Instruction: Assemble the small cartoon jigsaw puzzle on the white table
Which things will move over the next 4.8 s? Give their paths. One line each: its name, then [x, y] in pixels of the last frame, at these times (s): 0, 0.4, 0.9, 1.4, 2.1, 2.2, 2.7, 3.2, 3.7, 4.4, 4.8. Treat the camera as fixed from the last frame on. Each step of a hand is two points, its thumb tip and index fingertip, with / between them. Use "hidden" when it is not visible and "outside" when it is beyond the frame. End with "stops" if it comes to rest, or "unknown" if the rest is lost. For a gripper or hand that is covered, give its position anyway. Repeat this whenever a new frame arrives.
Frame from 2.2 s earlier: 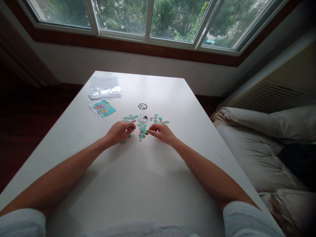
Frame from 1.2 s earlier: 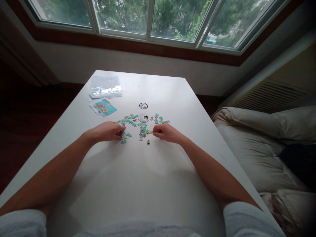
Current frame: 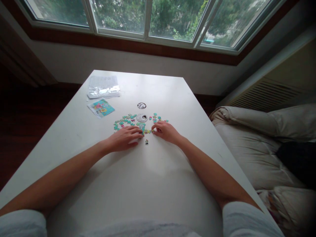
yellow puzzle piece: [153, 131] [152, 131] [149, 130] [146, 132] [146, 134] [147, 134] [153, 133] [158, 132] stops
left hand: [138, 143]/[144, 139] [139, 141]/[145, 137] [139, 141]/[145, 136] [139, 142]/[146, 136] [140, 142]/[147, 135] [140, 142]/[147, 135] [141, 142]/[148, 135] [147, 145]/[153, 136] [151, 142]/[158, 134] [136, 127]/[138, 118] [136, 134]/[140, 124]
right hand: [154, 132]/[152, 131] [154, 132]/[153, 130] [151, 131]/[149, 129] [150, 132]/[149, 132] [148, 133]/[149, 133] [147, 133]/[149, 133] [147, 134]/[148, 134] [161, 122]/[160, 122] [162, 120]/[160, 120] [155, 131]/[152, 127] [154, 132]/[151, 127]

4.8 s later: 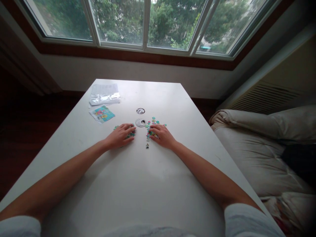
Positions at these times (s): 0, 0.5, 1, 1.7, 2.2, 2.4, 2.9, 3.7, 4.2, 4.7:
left hand: [134, 138]/[137, 129] [135, 148]/[139, 133] [138, 131]/[142, 127] [135, 129]/[138, 129] [145, 146]/[150, 138] [146, 148]/[151, 138] [146, 146]/[151, 138] [145, 145]/[150, 139] [146, 148]/[154, 139] [146, 147]/[153, 139]
right hand: [151, 137]/[148, 132] [150, 138]/[148, 133] [156, 129]/[154, 128] [163, 126]/[160, 126] [166, 125]/[162, 124] [164, 125]/[162, 123] [166, 125]/[162, 124] [160, 133]/[160, 132] [159, 134]/[158, 133] [161, 135]/[159, 135]

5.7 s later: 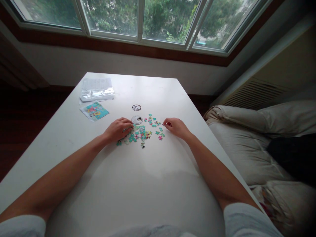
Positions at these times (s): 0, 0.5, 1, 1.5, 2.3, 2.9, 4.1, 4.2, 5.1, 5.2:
teal puzzle piece with dark spot: [119, 141] [119, 141] [119, 141] [119, 141] [119, 141] [119, 141] [120, 134] [120, 133] [124, 134] [125, 134]
left hand: [131, 129]/[134, 128] [129, 126]/[133, 127] [121, 123]/[125, 123] [120, 124]/[120, 126] [122, 131]/[119, 128] [119, 133]/[117, 131] [120, 136]/[120, 137] [122, 136]/[121, 136] [124, 137]/[125, 136] [125, 136]/[125, 136]
right hand: [166, 125]/[164, 125] [165, 124]/[162, 123] [165, 125]/[163, 125] [166, 123]/[165, 123] [164, 125]/[166, 125] [164, 124]/[166, 125] [160, 130]/[160, 130] [159, 133]/[158, 131] [160, 130]/[159, 129] [160, 130]/[159, 129]

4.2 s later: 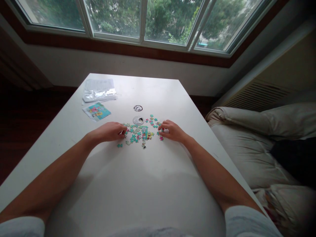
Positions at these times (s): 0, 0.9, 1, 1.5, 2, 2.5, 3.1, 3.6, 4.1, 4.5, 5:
teal puzzle piece with dark spot: [122, 134] [126, 134] [127, 134] [138, 132] [145, 133] [148, 140] [148, 140] [147, 140] [147, 141] [147, 140] hidden
left hand: [123, 136]/[123, 136] [126, 137]/[126, 136] [126, 136]/[127, 137] [139, 133]/[138, 132] [146, 134]/[144, 134] [141, 139]/[144, 140] [142, 140]/[145, 141] [142, 140]/[145, 141] [141, 140]/[145, 142] [141, 142]/[145, 142] [140, 145]/[146, 142]
right hand: [160, 133]/[159, 132] [161, 131]/[160, 130] [161, 131]/[160, 130] [154, 132]/[155, 133] [147, 133]/[148, 134] [149, 139]/[152, 141] [149, 142]/[150, 140] [148, 143]/[149, 141] [148, 142]/[149, 141] [148, 142]/[148, 142] [151, 141]/[150, 142]

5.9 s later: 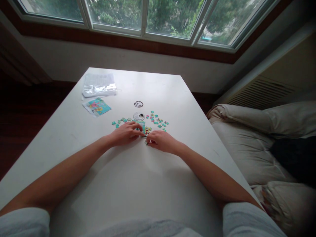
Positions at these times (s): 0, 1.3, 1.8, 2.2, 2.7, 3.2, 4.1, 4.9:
dark-patterned puzzle piece: [147, 143] [152, 134] [149, 137] [148, 135] [148, 135] [149, 138] stops
teal and yellow puzzle piece: hidden hidden hidden hidden hidden [163, 124] [163, 123] [152, 133]
left hand: [139, 136]/[145, 137] [140, 138]/[147, 137] [140, 139]/[147, 137] [140, 139]/[147, 136] [141, 140]/[149, 136] [142, 142]/[151, 138] stops
right hand: [150, 143]/[149, 144] [153, 135]/[154, 132] [151, 138]/[150, 136] [150, 137]/[150, 135] [151, 137]/[150, 135] [167, 118]/[165, 118] [164, 123]/[163, 122] [153, 132]/[152, 133]

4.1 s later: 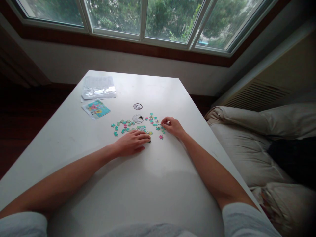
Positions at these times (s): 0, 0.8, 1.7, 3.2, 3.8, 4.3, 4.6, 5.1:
teal and yellow puzzle piece: [162, 125] [151, 136] stops
right hand: [163, 125]/[162, 125] [152, 135]/[151, 135] [153, 137]/[150, 136] [162, 124]/[161, 125] [159, 129]/[155, 128] [158, 132]/[155, 129] [157, 132]/[156, 131] [157, 133]/[153, 132]

